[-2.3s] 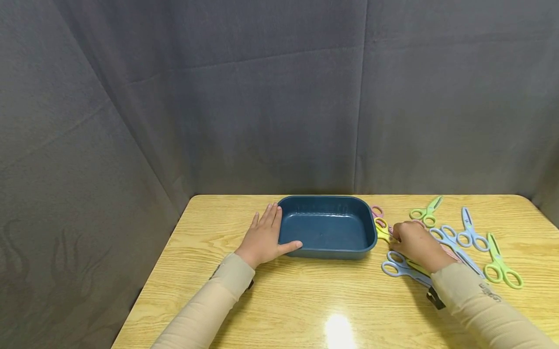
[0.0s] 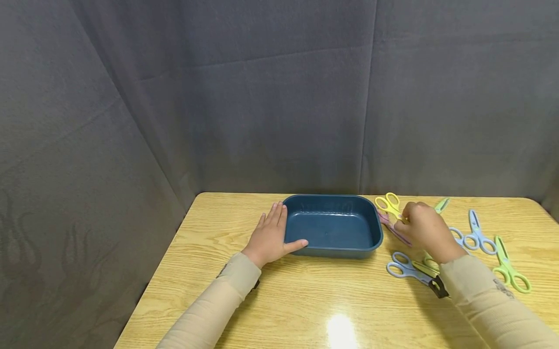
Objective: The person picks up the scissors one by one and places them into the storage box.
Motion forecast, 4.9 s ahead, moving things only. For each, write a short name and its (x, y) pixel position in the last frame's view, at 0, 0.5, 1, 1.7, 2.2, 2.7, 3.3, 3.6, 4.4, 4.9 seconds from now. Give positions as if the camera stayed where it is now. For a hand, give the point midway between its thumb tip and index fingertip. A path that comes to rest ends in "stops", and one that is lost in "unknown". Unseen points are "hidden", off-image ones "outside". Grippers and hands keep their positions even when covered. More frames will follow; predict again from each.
yellow scissors: (398, 213) (388, 209) (374, 207) (355, 211) (350, 216) (347, 221) (345, 226) (345, 227) stops
right hand: (399, 222) (386, 216) (375, 214) (358, 219) (352, 223) (348, 225) (347, 231) stops

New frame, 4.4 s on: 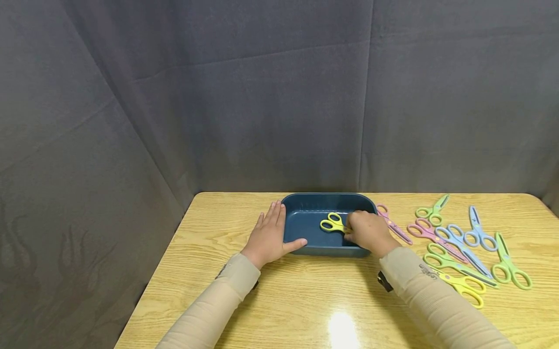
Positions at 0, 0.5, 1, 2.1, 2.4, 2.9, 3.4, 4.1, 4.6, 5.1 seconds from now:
right hand: (344, 231) (344, 232) (345, 233) (345, 233) (345, 231) (342, 224) (341, 219) (355, 214) (376, 210) (386, 215)

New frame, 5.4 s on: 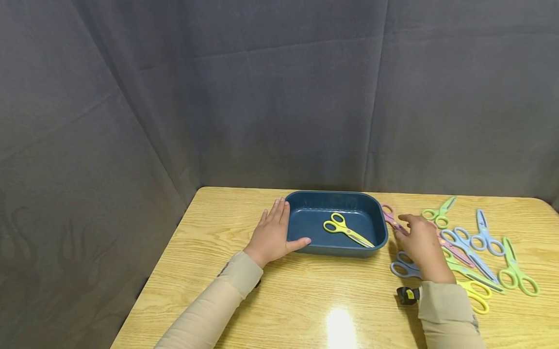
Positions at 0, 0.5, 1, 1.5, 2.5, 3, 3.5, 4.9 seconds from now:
pink scissors: (396, 224) (396, 224) (396, 225) (397, 224) (397, 223) (398, 222) (400, 221) (402, 204)
right hand: (390, 220) (392, 226) (399, 232) (399, 230) (399, 232) (398, 229) (403, 227) (406, 212)

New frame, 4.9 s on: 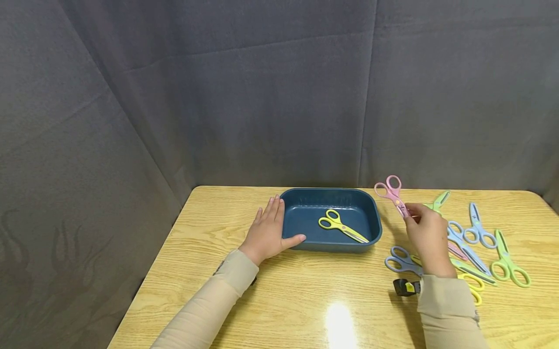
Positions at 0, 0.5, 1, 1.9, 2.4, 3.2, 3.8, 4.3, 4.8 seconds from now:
pink scissors: (396, 200) (389, 196) (372, 197) (347, 206) (335, 214) (326, 225) (323, 229) (323, 234) (322, 235)
right hand: (399, 207) (393, 203) (378, 204) (356, 212) (345, 219) (337, 226) (335, 229) (335, 232) (333, 234)

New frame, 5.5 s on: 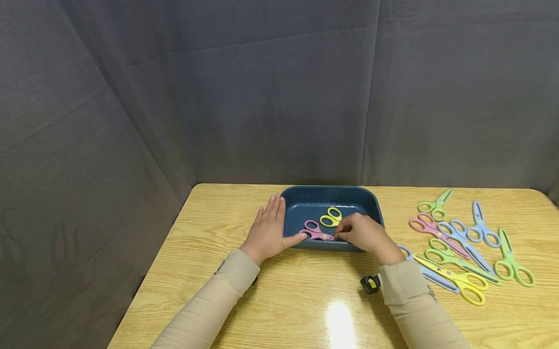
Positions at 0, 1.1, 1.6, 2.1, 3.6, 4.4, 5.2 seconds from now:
right hand: (333, 234) (333, 228) (335, 225) (335, 224) (376, 218) (393, 237) (392, 253)

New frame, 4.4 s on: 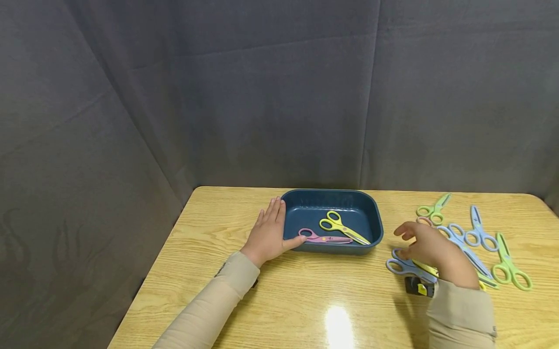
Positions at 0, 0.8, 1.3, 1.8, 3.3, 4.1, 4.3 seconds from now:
light blue scissors: (413, 269) (409, 270) (409, 270) (407, 266) (409, 246) (403, 234) (400, 231)
right hand: (392, 240) (391, 256) (391, 257) (389, 254) (387, 226) (382, 214) (379, 212)

